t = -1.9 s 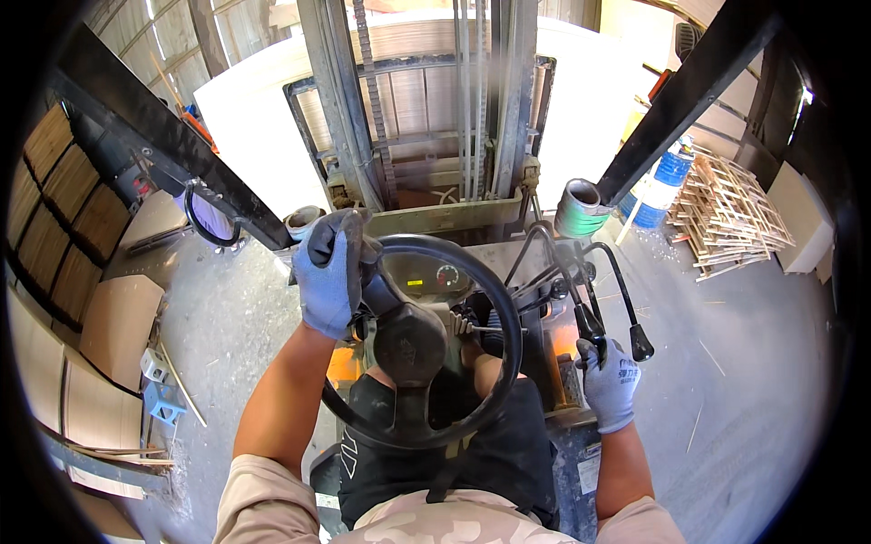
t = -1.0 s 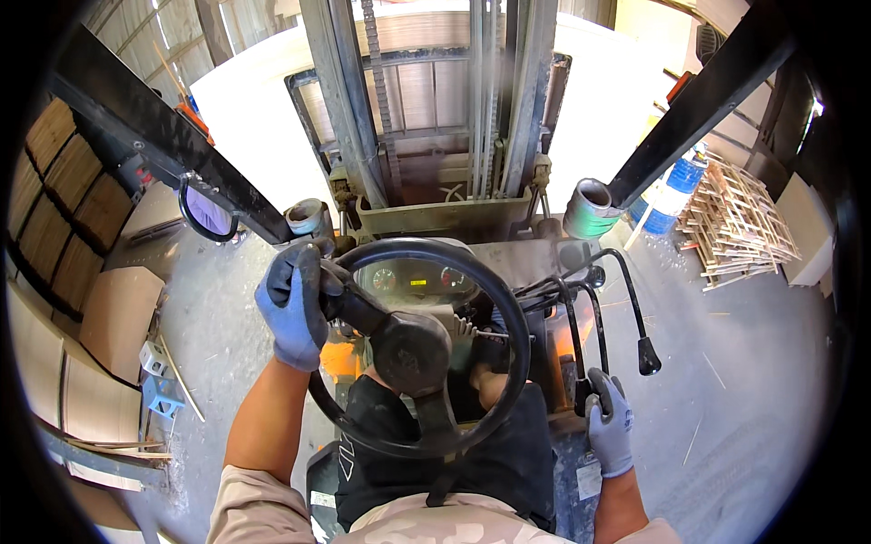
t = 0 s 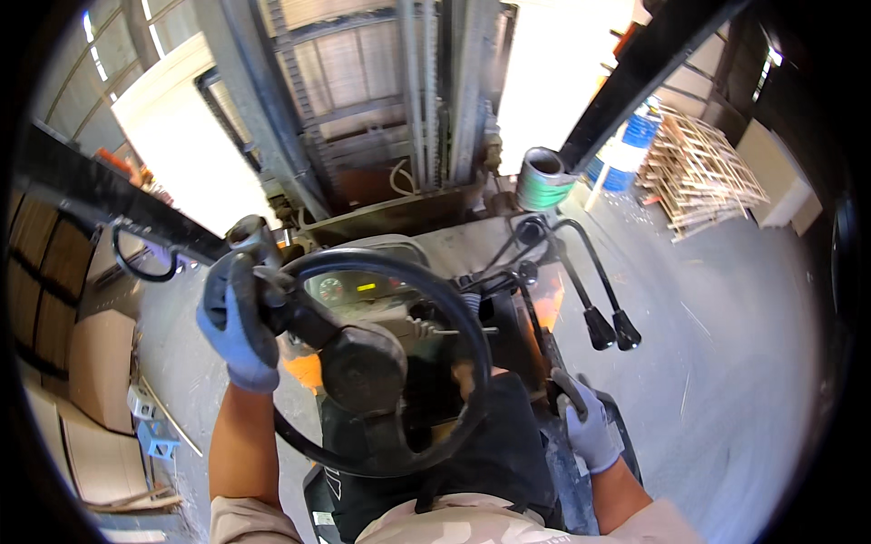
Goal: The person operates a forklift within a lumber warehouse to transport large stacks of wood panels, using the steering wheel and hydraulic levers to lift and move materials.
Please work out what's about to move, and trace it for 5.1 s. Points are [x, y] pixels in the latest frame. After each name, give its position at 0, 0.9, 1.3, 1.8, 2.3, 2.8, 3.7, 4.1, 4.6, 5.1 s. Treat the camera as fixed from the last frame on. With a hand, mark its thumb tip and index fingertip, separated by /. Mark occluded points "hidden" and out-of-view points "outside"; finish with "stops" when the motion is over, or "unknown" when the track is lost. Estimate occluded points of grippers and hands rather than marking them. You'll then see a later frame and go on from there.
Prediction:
black steering wheel: [374, 363] [317, 336] [322, 340] [301, 337] [300, 337] [343, 348] [457, 276] [497, 235] [539, 240] [520, 253]
black hydraulic lift lever: [559, 390] [505, 352] [512, 335] [526, 345] [542, 349] hidden hidden [606, 231] [548, 217] [609, 253]
black hydraulic tilt lever: [599, 328] [599, 328] [565, 333] [571, 327] [579, 323] hidden hidden [624, 191] [594, 219] [615, 234]
large stack of wood panels: [361, 88] [369, 65] [343, 57] [248, 38] [152, 99] [154, 197] [296, 65] [417, 29] [435, 40] [473, 12]
orange forklift: [395, 292] [368, 286] [371, 280] [350, 280] [337, 307] [348, 340] [415, 284] [458, 289] [485, 285] [471, 261]
left hand: [235, 262]/[257, 249] [221, 350]/[217, 338] [289, 209]/[295, 194] [472, 373]/[481, 328] [432, 472]/[437, 427] [500, 439]/[489, 438] [606, 221]/[604, 222] [578, 285]/[568, 264] [552, 229]/[537, 214] [580, 333]/[570, 326]
right hand: [560, 406]/[559, 374] [483, 401]/[493, 374] [491, 326]/[511, 291] [508, 338]/[524, 296] [528, 329]/[533, 289] [565, 283]/[556, 255] [570, 206]/[570, 201] [567, 197]/[567, 191] [557, 217]/[548, 199] [615, 244]/[626, 220]

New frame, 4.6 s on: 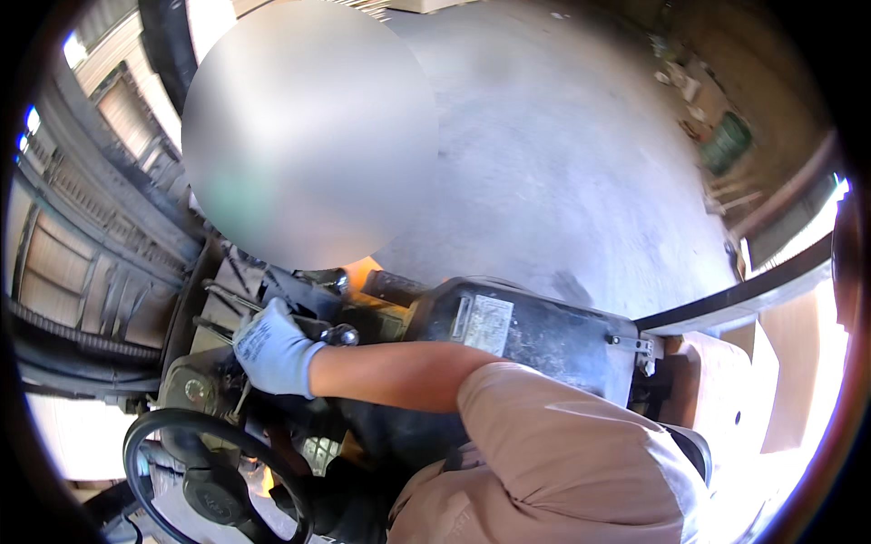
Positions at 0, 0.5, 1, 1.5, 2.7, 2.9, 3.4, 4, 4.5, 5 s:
black steering wheel: [218, 490] [221, 485] [225, 493] [227, 505] [226, 511] [224, 520] [208, 522] [164, 500] [146, 464] [136, 407]
black hydraulic lift lever: [265, 347] [328, 378] [328, 378] [328, 378] [311, 396] [305, 388] [301, 400] [251, 420] [219, 394] [209, 335]
black hydraulic tilt lever: [308, 329] [343, 326] [369, 320] stops
large stack of wood panels: [88, 238] [67, 241] [54, 336] [58, 390] [54, 391] [47, 398] hidden [30, 329] [35, 289] [41, 241]
orange forklift: [272, 394] [249, 388] [205, 447] [200, 470] [196, 475] [200, 476] [183, 476] [157, 448] [140, 412] [133, 363]
left hand: [233, 443]/[220, 426] [296, 507]/[289, 501] outside/[311, 539] [136, 516]/[137, 507] outside [139, 444]/[140, 431] [143, 525]/[143, 516] [212, 518]/[208, 511] [209, 535]/[197, 523] [178, 473]/[167, 461]
right hand: [260, 365]/[253, 333] [347, 342]/[347, 308] [259, 272]/[252, 235] [273, 312]/[273, 277] [331, 412]/[298, 390] [330, 402]/[297, 388] [329, 414]/[296, 401] [280, 449]/[252, 425] [249, 420]/[222, 401] [232, 357]/[211, 343]

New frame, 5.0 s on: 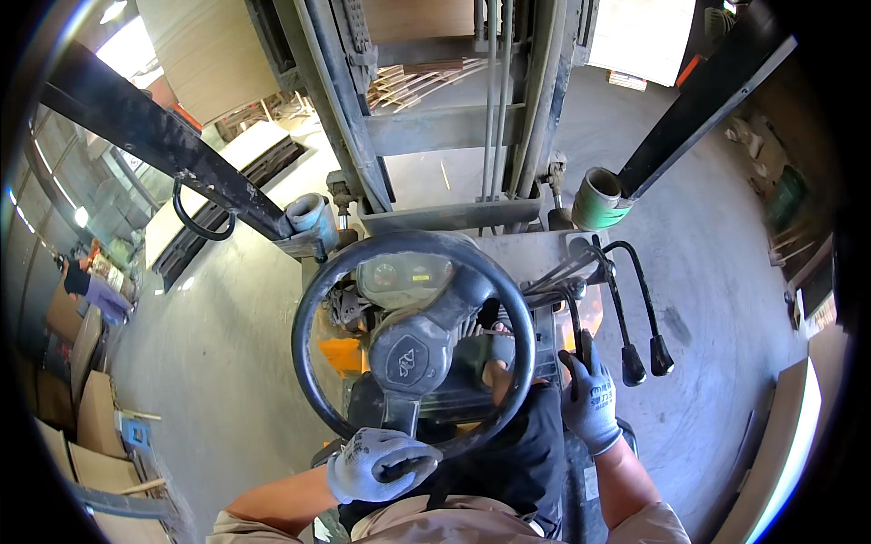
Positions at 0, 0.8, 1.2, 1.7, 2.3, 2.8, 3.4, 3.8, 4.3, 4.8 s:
black steering wheel: [412, 348] [460, 239] [472, 172] [462, 155] [474, 106] [490, 85] [520, 57] [498, 39] [461, 12] [457, 0]
black hydraulic lift lever: [584, 354] [585, 268] [580, 222] [567, 179] [566, 164] [570, 138] [581, 108] [552, 66] [509, 26] [499, 10]
black hydraulic tilt lever: [633, 366] [633, 366] [633, 366] [633, 366] [580, 155] [582, 132] [589, 102] [564, 69] [520, 28] [507, 11]
large stack of wood panels: [419, 16] outside outside outside outside outside outside outside outside outside
orange forklift: [438, 286] [460, 205] [477, 156] [469, 135] [480, 93] [493, 84] [515, 60] [500, 37] [464, 12] [458, 1]
left hand: [430, 469]/[436, 454] [546, 323]/[546, 311] [476, 97]/[476, 100] [499, 216]/[503, 209] [424, 69]/[428, 74] [546, 110]/[546, 108] [528, 29]/[528, 33] [510, 17]/[511, 19] [484, 1]/[485, 2] [473, 7]/[474, 5]
right hand: [579, 386]/[566, 356] [578, 296]/[570, 269] [579, 246]/[565, 225] [562, 203]/[553, 184] [554, 149]/[566, 143] [561, 126]/[569, 126] [572, 101]/[578, 100] [550, 74]/[551, 63] [508, 34]/[513, 25] [499, 15]/[502, 9]

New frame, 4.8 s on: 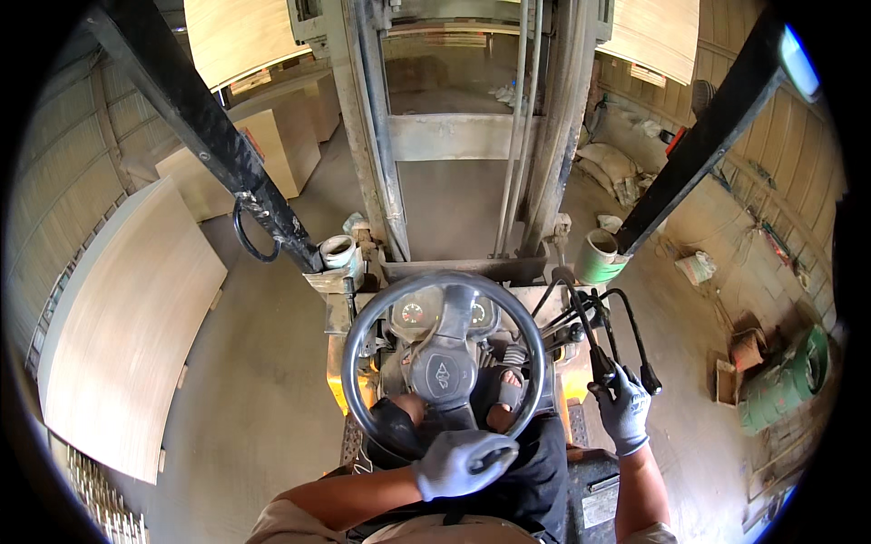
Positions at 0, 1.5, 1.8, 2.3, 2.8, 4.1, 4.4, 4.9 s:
black steering wheel: [444, 369] [428, 91] [422, 79] [419, 66] [422, 56] [404, 52] stops
black hydraulic lift lever: [602, 373] [471, 82] [455, 70] [446, 58] [446, 51] [422, 44] stops
black hydraulic tilt lever: [625, 379] [483, 92] [464, 76] [453, 62] [452, 55] [426, 45] stops
large stack of wood panels: [446, 11] [428, 29] [425, 29] [422, 32] [416, 28] [399, 31] stops
orange forklift: [449, 324] [431, 92] [426, 78] [423, 66] [421, 58] [404, 53] stops
left hand: [510, 454]/[513, 443] [453, 73]/[453, 73] [441, 65]/[440, 65] [437, 56]/[437, 56] [425, 60]/[426, 59] [420, 49]/[420, 50] [417, 47]/[417, 48] [399, 40]/[399, 40]
right hand: [594, 388]/[609, 361] [480, 103]/[486, 99] [463, 87]/[467, 83] [453, 71]/[456, 69] [453, 63]/[456, 62] [429, 53]/[431, 52] stops

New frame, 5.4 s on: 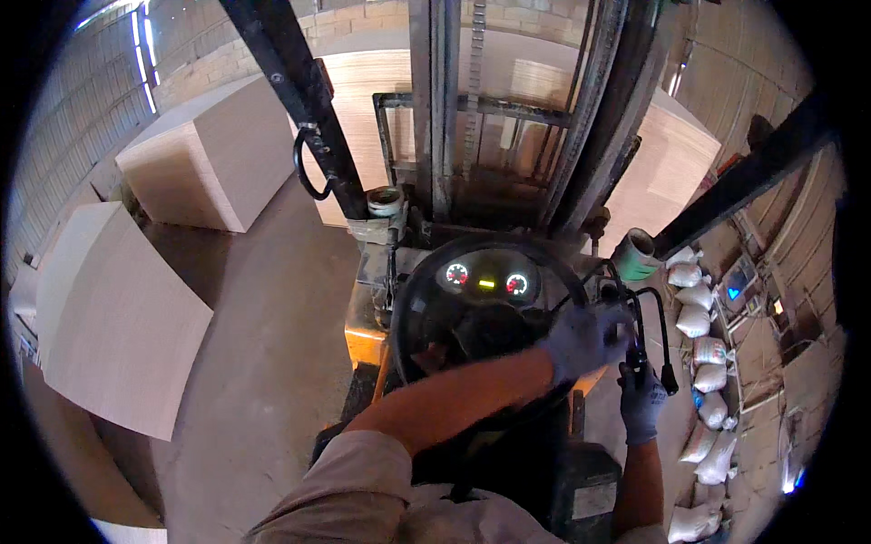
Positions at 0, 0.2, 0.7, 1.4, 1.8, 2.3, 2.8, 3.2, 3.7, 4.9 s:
black steering wheel: [490, 335] [492, 325] [490, 326] [485, 331] [494, 324] [494, 335] [505, 336] [489, 346] [448, 326] hidden
black hydraulic lift lever: [634, 359] [630, 346] [628, 347] [619, 358] [620, 385] [620, 385] [620, 385] [620, 385] [632, 366] hidden
black hydraulic tilt lever: [646, 374] [643, 364] [640, 363] [637, 372] [644, 371] [638, 374] [660, 337] [663, 338] [660, 366] hidden
large stack of wood panels: [497, 136] [500, 144] [510, 150] [507, 165] stops
orange forklift: [487, 292] [488, 288] [492, 287] [489, 294] [499, 288] [492, 300] [512, 300] [521, 305] [551, 357] hidden
left hand: [615, 354]/[615, 336] [556, 425]/[563, 404] [526, 432]/[534, 414] [516, 429]/[522, 414] [524, 427]/[532, 409] [534, 432]/[541, 413] [537, 429]/[542, 412] [491, 457]/[501, 442] [410, 387]/[415, 387] unknown
right hand: [623, 379]/[631, 376] [620, 362]/[627, 359] [620, 362]/[628, 356] [613, 374]/[638, 356] [591, 319]/[601, 305] [629, 381]/[652, 357] [638, 335]/[673, 311] [635, 350]/[671, 325] [611, 371]/[647, 346] unknown

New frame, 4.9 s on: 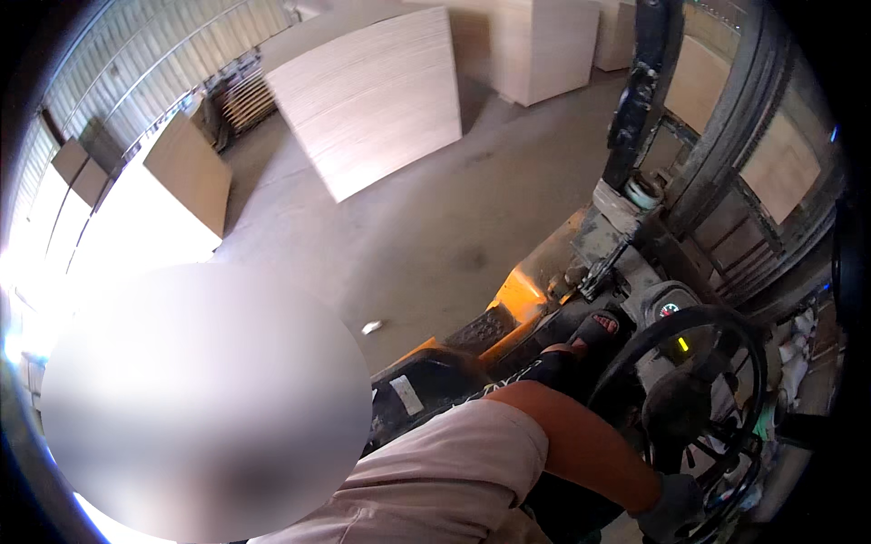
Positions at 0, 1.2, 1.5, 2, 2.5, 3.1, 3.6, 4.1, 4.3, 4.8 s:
black steering wheel: [676, 415] [787, 319] [763, 275] [789, 290] [803, 307] [785, 317] [779, 294] [769, 263] [774, 279] [762, 235]
black hydraulic lift lever: hidden hidden hidden [784, 343] [785, 349] [786, 357] [789, 348] [784, 361] [782, 366] [779, 339]
orange forklift: [626, 367] [765, 291] [775, 341] [750, 403] [739, 410] [753, 416] [772, 350] [754, 266] [755, 270] [741, 232]
left hand: [722, 504]/[718, 492] [828, 274]/[824, 267] [807, 192]/[803, 183] [819, 250]/[816, 247] [781, 360]/[780, 352] [770, 348]/[768, 341] [795, 295]/[799, 289] [802, 320]/[800, 314] [808, 222]/[804, 224] [779, 300]/[781, 295]
right hand: [751, 445]/[773, 442] [799, 381]/[806, 371] [792, 334]/[797, 328] [785, 315]/[790, 312] [791, 309]/[796, 306] [785, 338]/[790, 334] [787, 333]/[790, 329] [792, 336]/[793, 334] [791, 337]/[791, 337] [785, 324]/[786, 323]

